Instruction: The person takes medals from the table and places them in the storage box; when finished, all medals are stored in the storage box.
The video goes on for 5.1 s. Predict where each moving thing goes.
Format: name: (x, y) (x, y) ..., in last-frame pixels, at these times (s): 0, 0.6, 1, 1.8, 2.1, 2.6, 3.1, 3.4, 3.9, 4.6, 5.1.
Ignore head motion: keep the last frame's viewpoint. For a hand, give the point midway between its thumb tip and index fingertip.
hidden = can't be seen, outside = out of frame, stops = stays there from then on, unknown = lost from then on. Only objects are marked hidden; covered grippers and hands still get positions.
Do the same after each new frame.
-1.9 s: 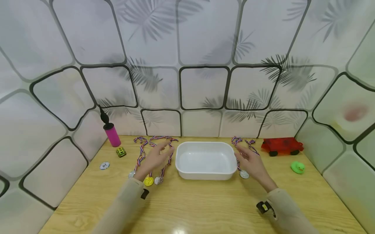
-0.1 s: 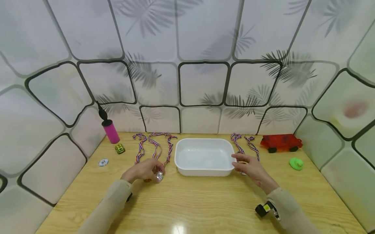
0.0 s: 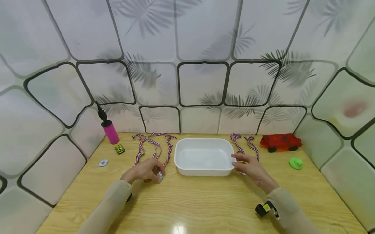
silver medal with striped ribbon: (159, 176) (162, 165) (163, 156) (163, 134) (165, 125) (163, 110) (174, 107) (181, 117) (189, 129) (202, 137) (211, 143)
left hand: (162, 178) (167, 163) (165, 151) (164, 131) (165, 123) (164, 107) (175, 105) (183, 115) (191, 127) (204, 135) (213, 141)

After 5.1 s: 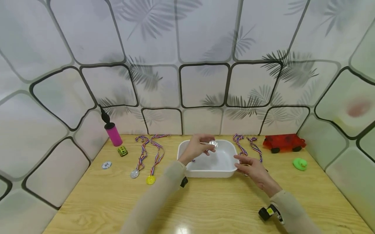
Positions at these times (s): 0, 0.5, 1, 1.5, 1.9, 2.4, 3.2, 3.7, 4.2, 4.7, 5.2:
silver medal with striped ribbon: (213, 144) (218, 149) (223, 151) (223, 157) (224, 160) stops
left hand: (215, 142) (219, 146) (224, 149) (223, 157) (224, 160) (221, 159) (205, 149) (187, 149) (167, 154) (154, 165) (152, 176)

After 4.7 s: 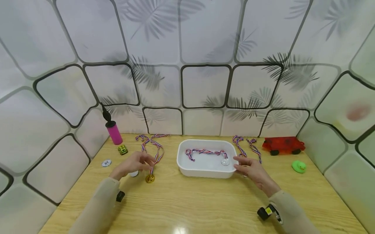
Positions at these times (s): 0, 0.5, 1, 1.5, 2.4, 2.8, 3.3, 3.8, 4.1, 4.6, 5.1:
gold medal with striped ribbon: (150, 178) (150, 178) (151, 178) (154, 177) (158, 150) (159, 143) (159, 130) (161, 121) (162, 114) (167, 102) (168, 92)
left hand: (153, 164) (151, 175) (152, 179) (156, 178) (160, 148) (160, 141) (161, 128) (163, 118) (164, 110) (169, 101) (169, 90)

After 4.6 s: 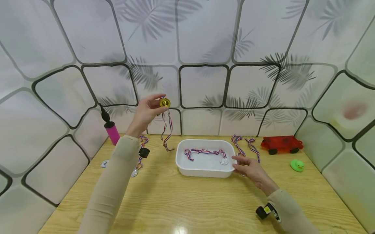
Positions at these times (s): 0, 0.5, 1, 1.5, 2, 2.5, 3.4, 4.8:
gold medal with striped ribbon: (165, 103) (166, 92) (173, 81) (182, 87) (188, 104) (197, 120) (211, 144) (216, 160)
left hand: (167, 101) (167, 90) (174, 79) (183, 86) (190, 103) (199, 118) (212, 142) (215, 158)

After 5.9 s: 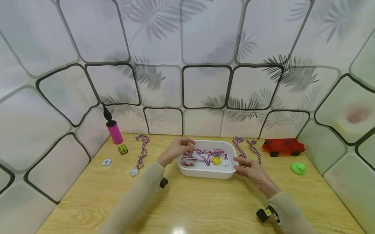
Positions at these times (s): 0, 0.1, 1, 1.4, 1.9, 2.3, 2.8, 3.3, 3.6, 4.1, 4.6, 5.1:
silver medal with striped ribbon: (134, 172) (134, 172) (134, 172) (134, 172) (134, 172) (134, 172) (135, 172) (137, 171) (139, 170) (144, 157) (149, 140) (156, 126)
left hand: (195, 146) (190, 146) (151, 153) (142, 158) (135, 168) (137, 172) (139, 173) (140, 171) (143, 168) (147, 154) (153, 138) (159, 123)

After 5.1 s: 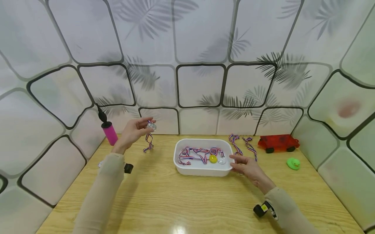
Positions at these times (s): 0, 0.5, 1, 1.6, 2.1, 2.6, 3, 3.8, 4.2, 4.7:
silver medal with striped ribbon: (151, 126) (156, 113) (168, 109) (181, 118) (183, 127) (191, 134) (194, 142) (200, 154) (202, 157) (205, 159)
left hand: (154, 123) (158, 110) (171, 104) (184, 114) (186, 123) (194, 132) (198, 139) (201, 151) (203, 153) (206, 156)

